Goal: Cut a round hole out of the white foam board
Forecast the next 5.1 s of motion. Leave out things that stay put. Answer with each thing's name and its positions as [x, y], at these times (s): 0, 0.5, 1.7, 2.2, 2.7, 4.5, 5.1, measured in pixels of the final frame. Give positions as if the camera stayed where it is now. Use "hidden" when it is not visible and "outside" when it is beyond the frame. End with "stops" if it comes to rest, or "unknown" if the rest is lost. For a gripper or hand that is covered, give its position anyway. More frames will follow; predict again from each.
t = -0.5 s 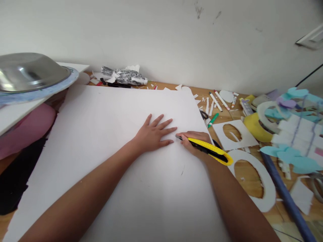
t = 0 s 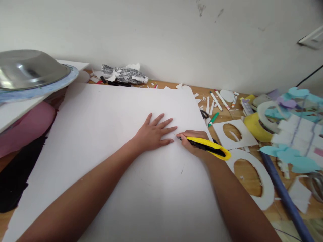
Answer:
yellow and black utility knife: [205, 146] [206, 153] hidden [207, 167] [207, 171] hidden [207, 200]

